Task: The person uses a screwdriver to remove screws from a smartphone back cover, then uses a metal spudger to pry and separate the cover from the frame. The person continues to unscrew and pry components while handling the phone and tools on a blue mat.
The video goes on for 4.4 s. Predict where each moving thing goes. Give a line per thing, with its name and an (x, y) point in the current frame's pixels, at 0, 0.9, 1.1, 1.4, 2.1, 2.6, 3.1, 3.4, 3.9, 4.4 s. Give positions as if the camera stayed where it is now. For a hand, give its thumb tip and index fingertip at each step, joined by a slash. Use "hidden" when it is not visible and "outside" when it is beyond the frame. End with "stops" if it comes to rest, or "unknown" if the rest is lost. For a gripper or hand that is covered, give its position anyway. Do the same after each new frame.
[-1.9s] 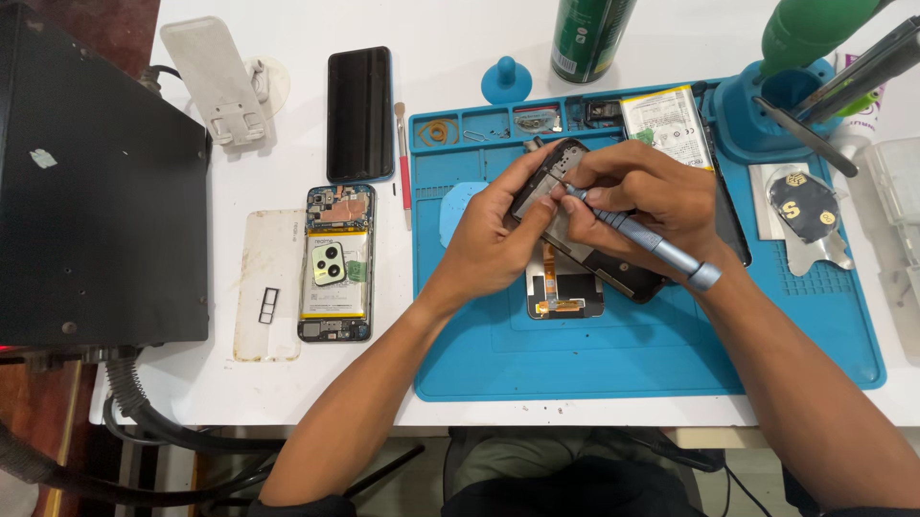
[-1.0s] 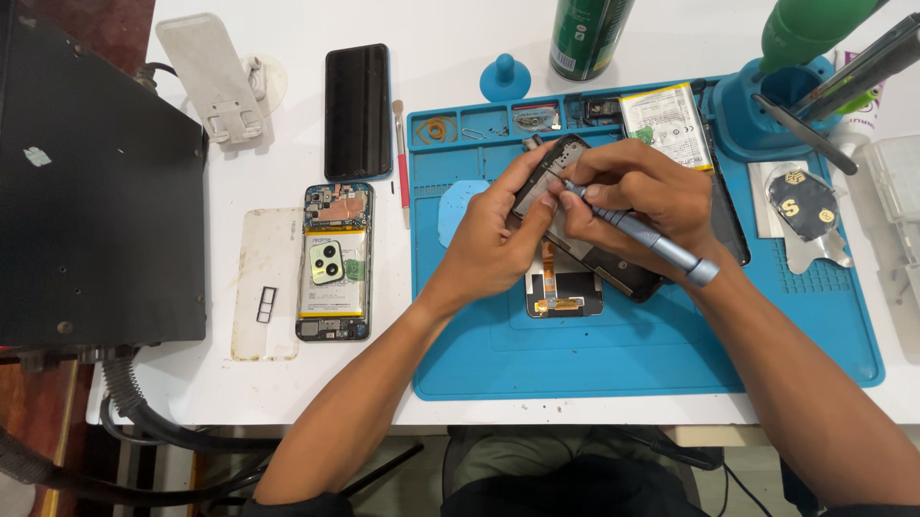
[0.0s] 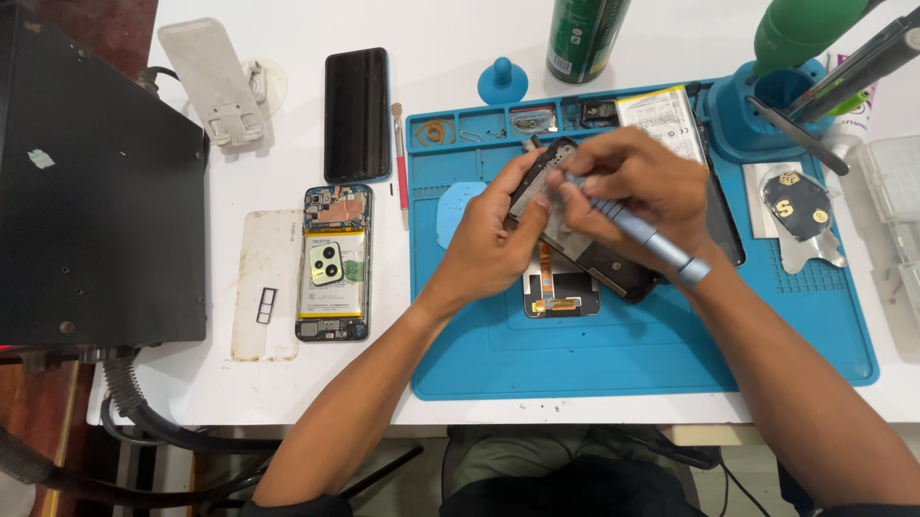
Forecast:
phone mid-frame with silver plate: (581, 221) (577, 221) (573, 223) (556, 229) (605, 254) (696, 274) (671, 282) (623, 271) (619, 270) (594, 280)
blue-gray precision screwdriver: (637, 230) (634, 222) (627, 221) (598, 222) (617, 223) (709, 233) (677, 233) (622, 248) (634, 241) (690, 226)
display panel with orange flex cable: (559, 270) (559, 270) (559, 270) (559, 270) (559, 270) (535, 251) (516, 288) (468, 295) (460, 289) (464, 276)
black toothbrush: hidden hidden hidden hidden (553, 186) (553, 186) (534, 232) (493, 244) (485, 248) (483, 240)
black phone back cover: (712, 192) (712, 192) (712, 192) (712, 192) (712, 192) (712, 192) (712, 192) (712, 192) (712, 192) (680, 199)
left hand: (548, 199)/(554, 154) (539, 187)/(547, 148) (532, 173)/(535, 137) (524, 160)/(534, 154) (509, 162)/(525, 168) (574, 270)/(590, 222) (535, 303)/(548, 259) (504, 327)/(489, 295) (533, 324)/(527, 223) (517, 327)/(519, 239)
right hand: (564, 191)/(596, 191) (565, 175)/(602, 175) (580, 157)/(609, 153) (557, 151)/(583, 146) (564, 184)/(576, 156) (639, 203)/(656, 185) (613, 214)/(629, 198) (568, 229)/(579, 211) (573, 229)/(587, 201) (628, 215)/(667, 191)

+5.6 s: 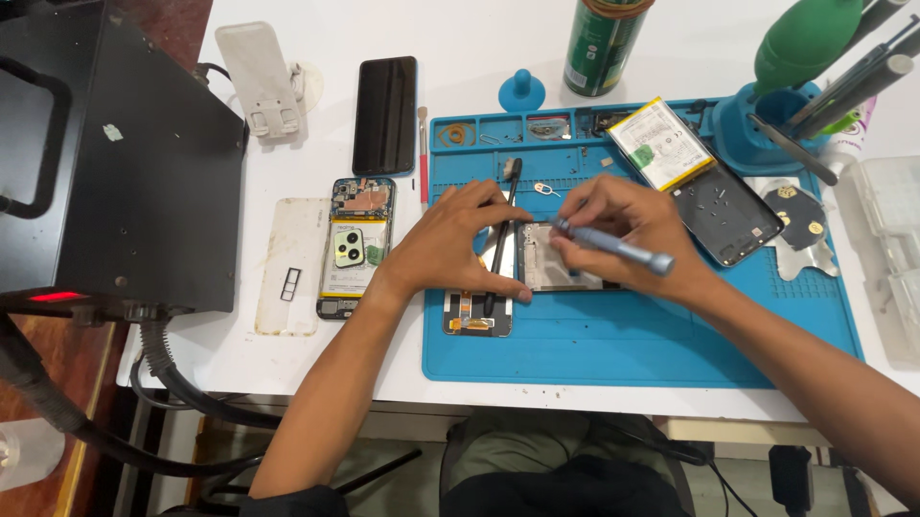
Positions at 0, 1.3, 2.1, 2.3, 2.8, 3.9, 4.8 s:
right hand: (561, 243)/(580, 229) (538, 241)/(565, 234) (541, 241)/(568, 232) (543, 242)/(565, 235) (540, 238)/(564, 232) (540, 235)/(566, 232) (545, 242)/(565, 238)

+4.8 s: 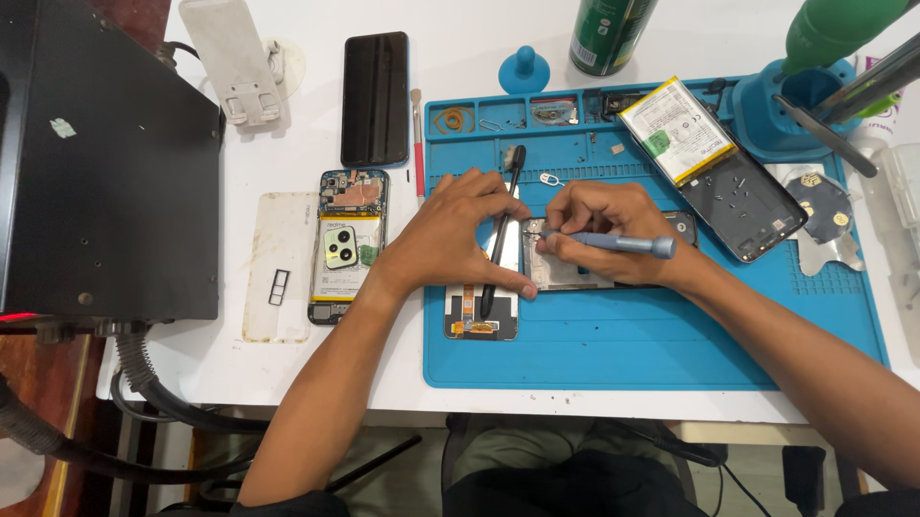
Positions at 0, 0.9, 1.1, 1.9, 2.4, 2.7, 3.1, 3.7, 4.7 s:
blue-gray precision screwdriver: (608, 241) (607, 242) (607, 240) (620, 234) (616, 236) (593, 249) (531, 241) (446, 230) (463, 244)
black toothbrush: (502, 231) (502, 231) (502, 231) (502, 231) (502, 231) (502, 231) (491, 223) (505, 209) (494, 208)
left hand: (529, 308)/(519, 226) (529, 309)/(519, 228) (529, 309)/(521, 228) (531, 253)/(521, 229) (510, 190)/(520, 186) (531, 200)/(531, 206) (489, 169)/(499, 179) (515, 228)/(510, 222) (522, 256)/(520, 251)
right hand: (550, 246)/(572, 242) (551, 248)/(577, 243) (550, 247)/(573, 244) (558, 238)/(582, 231) (559, 239)/(579, 224) (552, 236)/(560, 213) (536, 301)/(542, 195) (537, 318)/(537, 223) (543, 318)/(543, 230)

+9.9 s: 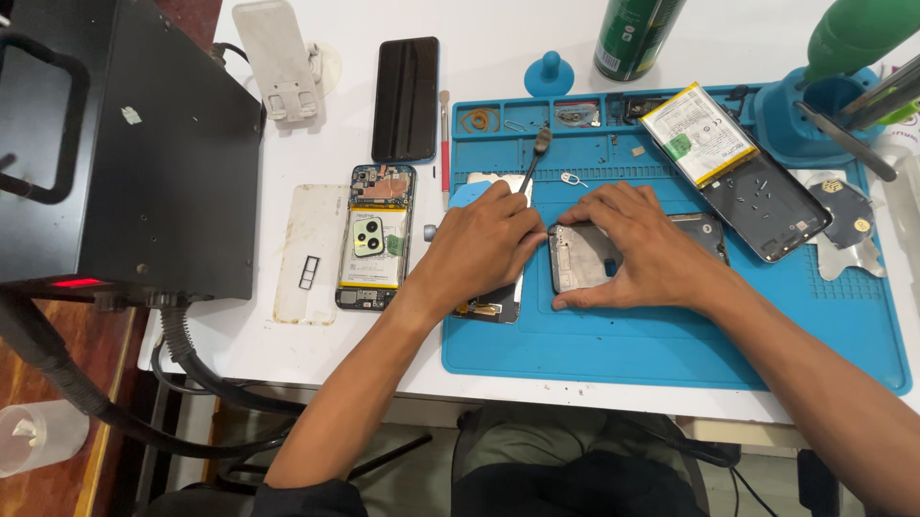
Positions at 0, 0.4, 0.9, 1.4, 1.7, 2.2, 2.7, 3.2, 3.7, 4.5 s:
blue-gray precision screwdriver: (484, 233) (486, 232) (500, 226) (499, 217) (508, 220) (495, 224) (504, 226) (517, 226) stops
left hand: (543, 239)/(531, 233) (543, 232)/(531, 228) (538, 229)/(544, 224) (534, 230)/(538, 228) (552, 226)/(550, 226) (549, 228)/(537, 231) (561, 229)/(548, 231) (574, 229)/(563, 231) (568, 224)/(559, 231) (580, 227)/(566, 229)
right hand: (563, 314)/(564, 227) (566, 311)/(578, 205) (565, 312)/(580, 205) (567, 311)/(598, 191) (566, 309)/(603, 192) (567, 312)/(607, 192) (569, 310)/(619, 195) (586, 320)/(625, 196) (638, 310)/(641, 253) (648, 313)/(641, 253)

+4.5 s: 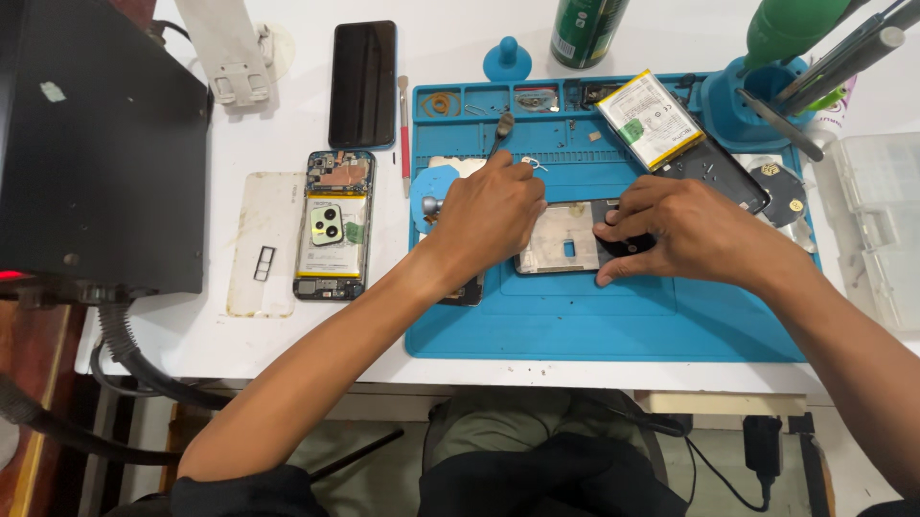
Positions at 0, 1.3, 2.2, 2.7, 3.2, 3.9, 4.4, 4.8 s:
blue-gray precision screwdriver: (483, 207) (481, 199) (492, 205) (503, 206) (503, 206) (548, 204) (534, 208) (534, 210)
left hand: (540, 205)/(527, 208) (539, 198)/(528, 200) (553, 207)/(544, 203) (563, 204)/(553, 203) (561, 204)/(551, 202) (604, 201)/(592, 199) (594, 205)/(582, 204) (589, 205)/(578, 206)
right hand: (606, 287)/(599, 229) (599, 278)/(590, 227) (608, 286)/(599, 238) (611, 281)/(605, 236) (615, 280)/(606, 239) (631, 275)/(616, 242) (632, 278)/(617, 248) (626, 277)/(620, 240)

